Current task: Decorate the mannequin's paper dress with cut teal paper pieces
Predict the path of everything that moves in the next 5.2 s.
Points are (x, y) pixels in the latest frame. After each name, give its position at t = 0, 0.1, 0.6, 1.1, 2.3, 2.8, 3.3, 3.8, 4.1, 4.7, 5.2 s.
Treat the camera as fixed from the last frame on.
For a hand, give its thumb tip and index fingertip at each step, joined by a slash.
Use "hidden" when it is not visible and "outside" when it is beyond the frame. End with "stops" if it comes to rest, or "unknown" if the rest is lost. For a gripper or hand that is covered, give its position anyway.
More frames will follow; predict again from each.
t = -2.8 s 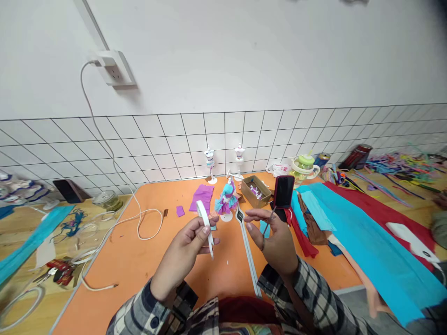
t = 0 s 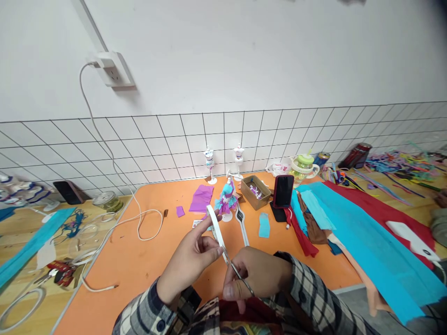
white tape roll: (214, 226) (214, 225) (215, 224) (217, 226) (217, 225) (210, 220) (205, 214) (203, 215) (203, 216) (210, 218) (204, 216)
small metal scissors: (236, 272) (235, 270) (237, 271) (232, 273) (232, 274) (228, 279) (231, 271) (241, 240) (233, 239) (233, 250) (261, 240)
left hand: (226, 249)/(219, 215) (226, 250)/(219, 215) (225, 250)/(215, 214) (228, 255)/(218, 216) (227, 256)/(216, 216) (216, 227)/(215, 209) (208, 220)/(204, 203) (203, 217)/(196, 201) (214, 229)/(197, 201) (220, 248)/(203, 203) (218, 247)/(193, 200)
right hand: (222, 298)/(228, 307) (221, 299)/(227, 304) (224, 297)/(230, 307) (213, 295)/(221, 289) (212, 283)/(226, 296) (210, 290)/(218, 300) (213, 278)/(206, 301) (223, 241)/(221, 227) (220, 242)/(218, 235) (233, 237)/(224, 235) (249, 250)/(230, 262)

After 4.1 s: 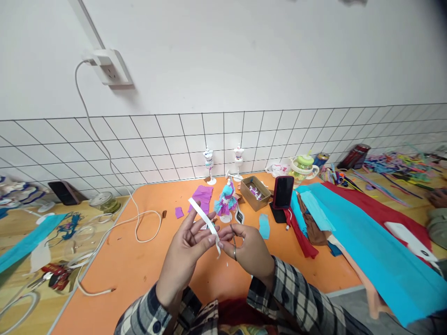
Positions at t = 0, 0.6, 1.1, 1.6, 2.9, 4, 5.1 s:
white tape roll: (203, 218) (211, 221) (205, 218) (213, 224) (213, 224) (205, 218) (202, 217)
small metal scissors: (234, 242) (235, 253) (263, 243) (240, 285) (235, 282) (234, 278) (237, 245)
left hand: (215, 232)/(197, 203) (221, 252)/(204, 205) (220, 251)/(193, 202) (229, 262)/(203, 207) (227, 264)/(202, 210) (213, 226)/(199, 205) (220, 238)/(194, 202)
right hand: (220, 244)/(219, 238) (234, 240)/(225, 238) (252, 255)/(232, 266) (224, 315)/(233, 317) (214, 295)/(232, 308) (217, 284)/(212, 304) (219, 247)/(218, 227)

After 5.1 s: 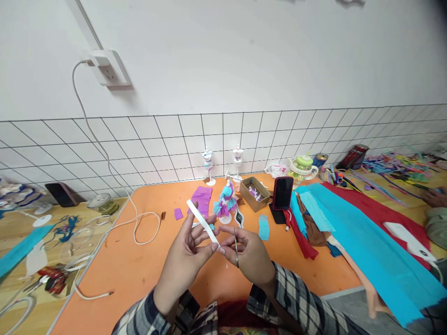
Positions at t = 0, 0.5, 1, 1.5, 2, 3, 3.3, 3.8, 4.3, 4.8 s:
white tape roll: (201, 220) (206, 227) (206, 224) (208, 227) (209, 229) (212, 229) (211, 227) (211, 227) (209, 227) (201, 219)
small metal scissors: (236, 248) (234, 253) (243, 280) (248, 279) (246, 288) (233, 288) (230, 286) stops
left hand: (219, 241)/(193, 204) (218, 261)/(203, 209) (223, 255)/(197, 207) (225, 260)/(197, 209) (226, 262)/(196, 209) (225, 274)/(207, 210) (224, 272)/(204, 209) (225, 270)/(206, 210) (222, 254)/(206, 211) (214, 233)/(198, 205)
right hand: (218, 250)/(217, 229) (231, 254)/(220, 236) (232, 314)/(233, 318) (235, 316)/(234, 315) (234, 328)/(237, 329) (214, 314)/(223, 300) (209, 298)/(220, 308) (208, 299)/(221, 310) (211, 298)/(227, 313) (209, 296)/(220, 313)

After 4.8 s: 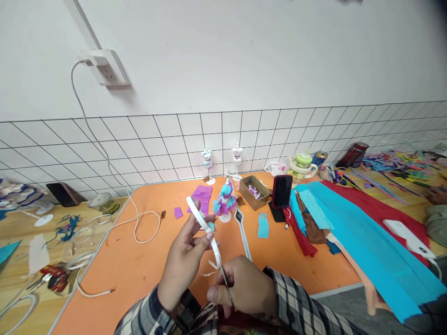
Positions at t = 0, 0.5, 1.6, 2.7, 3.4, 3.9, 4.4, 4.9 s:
white tape roll: (200, 217) (185, 213) (204, 221) (212, 224) (209, 225) (208, 224) (199, 217) (171, 210)
small metal scissors: (227, 284) (251, 246) (246, 240) (233, 284) (232, 284) (231, 284) (228, 285) (230, 280)
left hand: (213, 231)/(197, 203) (202, 223)/(175, 198) (214, 257)/(198, 205) (224, 271)/(204, 209) (223, 272)/(200, 210) (225, 266)/(198, 208) (213, 229)/(194, 201) (192, 217)/(166, 195)
right hand: (207, 292)/(218, 308) (225, 260)/(225, 259) (233, 259)/(233, 243) (214, 302)/(224, 300) unknown

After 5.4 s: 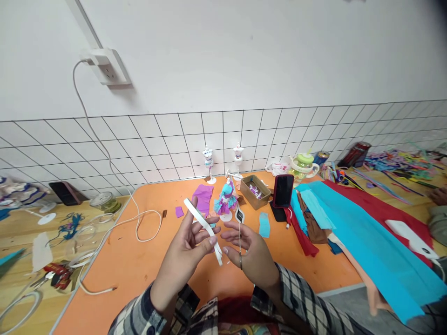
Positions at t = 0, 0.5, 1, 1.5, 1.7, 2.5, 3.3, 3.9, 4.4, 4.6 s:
white tape roll: (199, 218) (200, 217) (204, 224) (205, 223) (207, 225) (213, 225) (209, 224) (207, 223) (206, 213) (201, 212)
small metal scissors: (240, 244) (241, 244) (242, 249) (240, 290) (237, 287) (233, 286) (230, 280) (230, 276) (226, 282) (228, 280)
left hand: (215, 233)/(193, 202) (219, 243)/(194, 201) (220, 253)/(198, 205) (223, 254)/(197, 203) (224, 258)/(200, 205) (221, 266)/(211, 211) (225, 259)/(201, 209) (224, 257)/(201, 207) (216, 232)/(206, 209) (214, 230)/(211, 228)
right hand: (223, 251)/(223, 226) (222, 254)/(223, 229) (232, 245)/(230, 226) (221, 311)/(230, 320) (218, 315)/(225, 315) (218, 305)/(228, 291) (215, 294)/(224, 294) (216, 285)/(227, 299) (209, 297)/(217, 303) (208, 290)/(209, 311)

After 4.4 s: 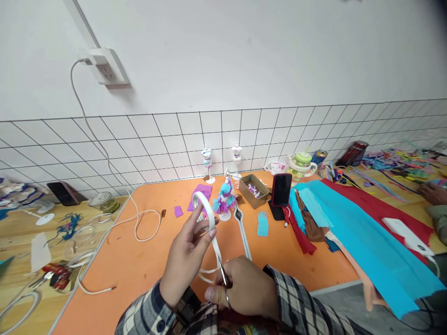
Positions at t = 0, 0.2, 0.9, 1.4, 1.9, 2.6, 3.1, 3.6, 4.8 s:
white tape roll: (205, 211) (199, 210) (202, 216) (211, 221) (199, 216) (212, 219) (214, 217) (219, 219) (209, 216)
small metal scissors: (224, 279) (226, 277) (239, 240) (250, 237) (260, 231) (234, 278) (234, 279) (234, 274) (253, 297)
left hand: (214, 230)/(204, 208) (212, 228)/(209, 226) (212, 229)/(202, 209) (218, 251)/(211, 211) (208, 243)/(194, 200) (222, 252)/(208, 208) (220, 256)/(211, 212) (223, 257)/(210, 212) (228, 254)/(195, 205)
right hand: (207, 293)/(215, 299) (206, 286)/(208, 308) (223, 248)/(222, 230) (232, 252)/(227, 237) (245, 238)/(245, 227) (223, 306)/(225, 296) (220, 307)/(227, 293) (217, 297)/(225, 290) outside/(246, 323)

